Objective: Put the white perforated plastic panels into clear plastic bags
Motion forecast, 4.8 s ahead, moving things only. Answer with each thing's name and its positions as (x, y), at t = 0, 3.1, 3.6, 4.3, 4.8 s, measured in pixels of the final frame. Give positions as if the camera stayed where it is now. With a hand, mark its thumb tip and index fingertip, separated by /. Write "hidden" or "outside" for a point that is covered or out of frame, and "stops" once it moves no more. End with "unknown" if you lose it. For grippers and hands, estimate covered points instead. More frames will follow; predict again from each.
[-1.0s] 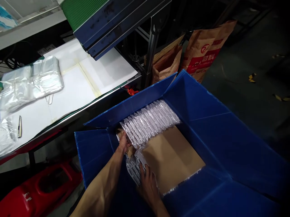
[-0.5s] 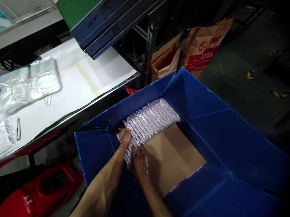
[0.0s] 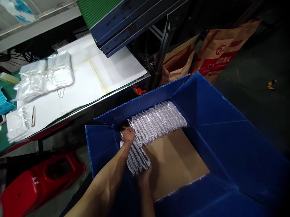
white perforated plastic panel: hidden hidden outside outside (18, 59)
white perforated plastic panel: hidden outside outside outside (8, 56)
left hand: (132, 128)/(131, 129) outside outside outside outside/(22, 62)

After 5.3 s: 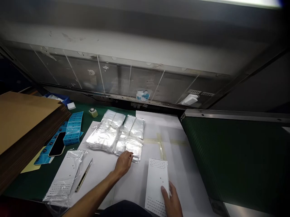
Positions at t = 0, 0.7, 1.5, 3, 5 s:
white perforated plastic panel: (157, 186) (153, 182) (153, 182) (131, 195) (141, 169)
white perforated plastic panel: (157, 187) hidden hidden (124, 198) (138, 171)
clear plastic bag: (129, 148) (130, 147) (130, 172) (136, 159) (132, 180)
left hand: (133, 159)/(134, 157) (133, 155)/(135, 157) (129, 170)/(133, 173) (118, 157)/(124, 154) (104, 212)/(121, 210)
right hand: (164, 184)/(167, 181) (160, 181)/(158, 174) (136, 175)/(133, 178) (145, 204)/(142, 199) (141, 184)/(137, 175)

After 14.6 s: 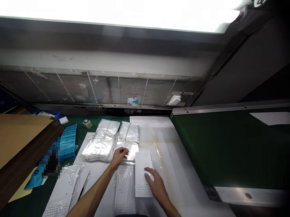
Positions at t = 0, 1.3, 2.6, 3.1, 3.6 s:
pair of white perforated panels: (144, 174) (132, 197) (136, 197) (144, 175) (150, 156)
clear plastic bag: (127, 151) (130, 164) (136, 182) (142, 198) (141, 166)
left hand: (128, 149)/(128, 151) (125, 158)/(128, 154) (122, 195)/(122, 181) (152, 208)/(154, 207) (97, 208)/(120, 202)
right hand: (148, 172)/(145, 169) (149, 201)/(145, 196) unknown

